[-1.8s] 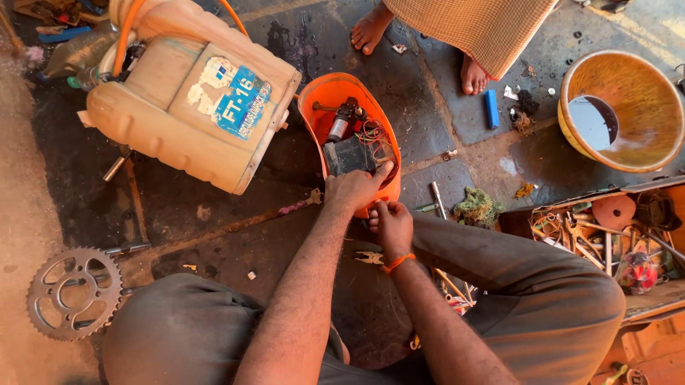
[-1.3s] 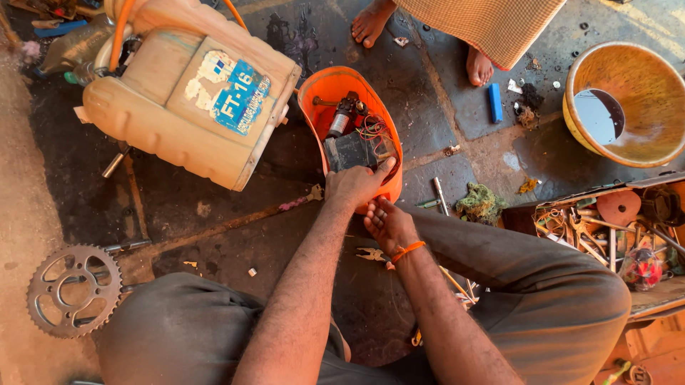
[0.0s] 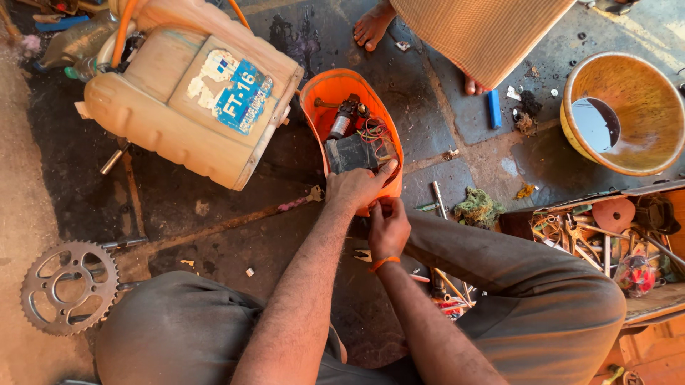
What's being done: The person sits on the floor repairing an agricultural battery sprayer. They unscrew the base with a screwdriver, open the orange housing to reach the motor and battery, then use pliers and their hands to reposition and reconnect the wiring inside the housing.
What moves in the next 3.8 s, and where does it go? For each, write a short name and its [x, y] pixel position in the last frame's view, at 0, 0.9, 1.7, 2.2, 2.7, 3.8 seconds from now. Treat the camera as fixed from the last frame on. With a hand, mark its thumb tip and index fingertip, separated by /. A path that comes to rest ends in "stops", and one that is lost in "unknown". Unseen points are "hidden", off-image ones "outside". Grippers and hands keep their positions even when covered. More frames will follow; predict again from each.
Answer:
left hand: [399, 162]/[375, 183] [397, 165]/[375, 188] [395, 166]/[375, 187] [396, 166]/[374, 185] [394, 164]/[374, 189] [384, 180]/[371, 183]
right hand: [376, 192]/[378, 194] [379, 193]/[375, 194] [381, 196]/[374, 198] [384, 197]/[371, 202] [383, 198]/[376, 199] [301, 258]/[301, 252]

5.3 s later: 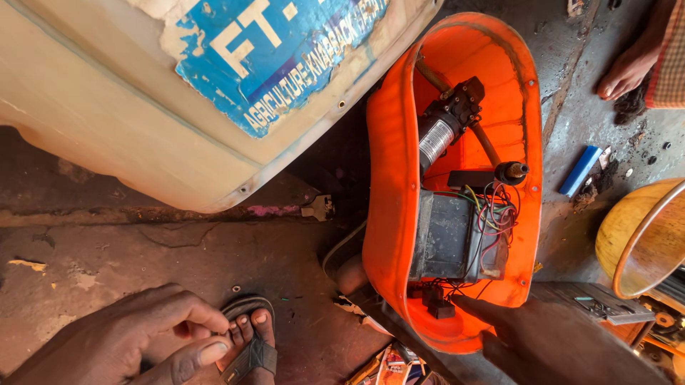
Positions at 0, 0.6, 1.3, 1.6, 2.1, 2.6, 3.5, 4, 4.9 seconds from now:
orange sprayer base housing: [455, 182] [455, 182] [427, 151] [417, 138] [422, 137] [430, 146] stops
left hand: [221, 351]/[219, 332] [246, 353]/[248, 323] [417, 251]/[414, 249] [441, 203]/[406, 189] [471, 194]/[435, 188] [506, 200]/[465, 208] [528, 198]/[495, 192] [484, 198]/[429, 219] [437, 250]/[427, 243]
right hand: [488, 343]/[461, 303] [483, 334]/[455, 309] [492, 294]/[465, 271] [496, 281]/[477, 234] [474, 208]/[415, 240] [507, 210]/[413, 261] [500, 186]/[419, 244] [496, 184]/[406, 221] [490, 182]/[398, 236]

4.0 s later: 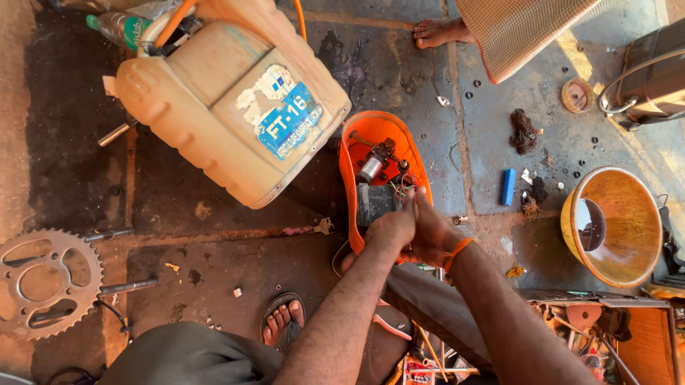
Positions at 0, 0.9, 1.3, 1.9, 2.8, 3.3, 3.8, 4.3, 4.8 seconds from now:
orange sprayer base housing: [385, 184] [385, 183] [383, 183] [379, 184] [377, 185] [379, 186] [385, 185] [374, 187] [364, 203]
small control switch with wires: hidden hidden hidden hidden hidden [382, 222] [395, 218] [377, 236] [360, 254]
left hand: [408, 190]/[396, 224] [407, 243]/[403, 245] [404, 237]/[392, 231] [394, 228]/[385, 230] [375, 234]/[373, 227] [380, 235]/[380, 213] [392, 222]/[390, 207] [393, 213]/[388, 205] [362, 258]/[360, 252]
right hand: [422, 188]/[381, 227] [416, 186]/[378, 237] [415, 185]/[373, 231] [403, 190]/[390, 223] [437, 250]/[431, 246] [432, 248]/[429, 242] [400, 232]/[395, 233] [379, 219]/[367, 220] [361, 267]/[355, 266]

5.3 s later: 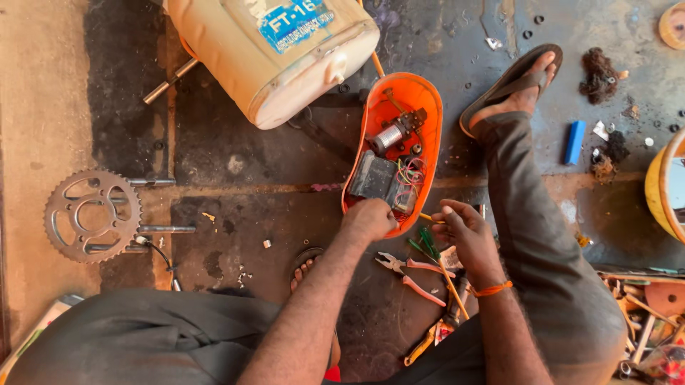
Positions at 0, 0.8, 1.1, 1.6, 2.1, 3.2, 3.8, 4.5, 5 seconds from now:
small control switch with wires: [394, 218] [399, 194] [379, 193] [382, 195] [381, 194] [389, 194] [390, 191] stops
left hand: [393, 223]/[390, 220] [405, 191]/[400, 190] [384, 195]/[381, 190] [372, 198]/[374, 186] [371, 193]/[374, 178] [373, 190]/[387, 189] [371, 185]/[385, 182] [375, 183]/[383, 179] [374, 182]/[382, 178]
right hand: [449, 209]/[444, 203] [451, 196]/[444, 193] [453, 192]/[450, 185] [410, 195]/[411, 188] [394, 200]/[398, 192] [407, 185]/[408, 177] [406, 187]/[415, 181] [396, 194]/[399, 190] [398, 195]/[401, 186]

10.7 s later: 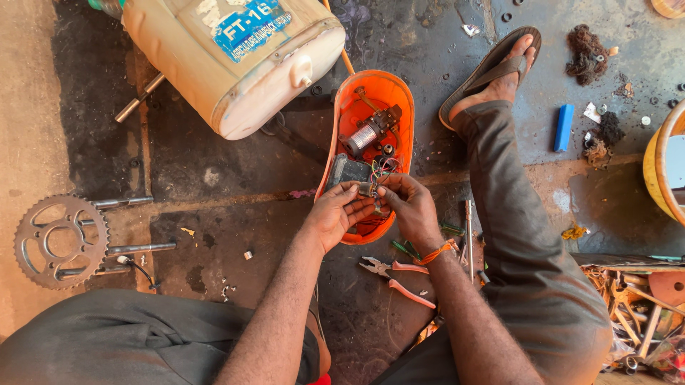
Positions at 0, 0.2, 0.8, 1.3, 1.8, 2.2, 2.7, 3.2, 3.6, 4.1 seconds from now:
left hand: [352, 187]/[358, 185] [353, 187]/[361, 186] [355, 188]/[363, 187] [353, 187]/[363, 184] [354, 184]/[365, 186] [366, 181]/[371, 184] [369, 183]/[377, 191] [369, 183]/[379, 198] stops

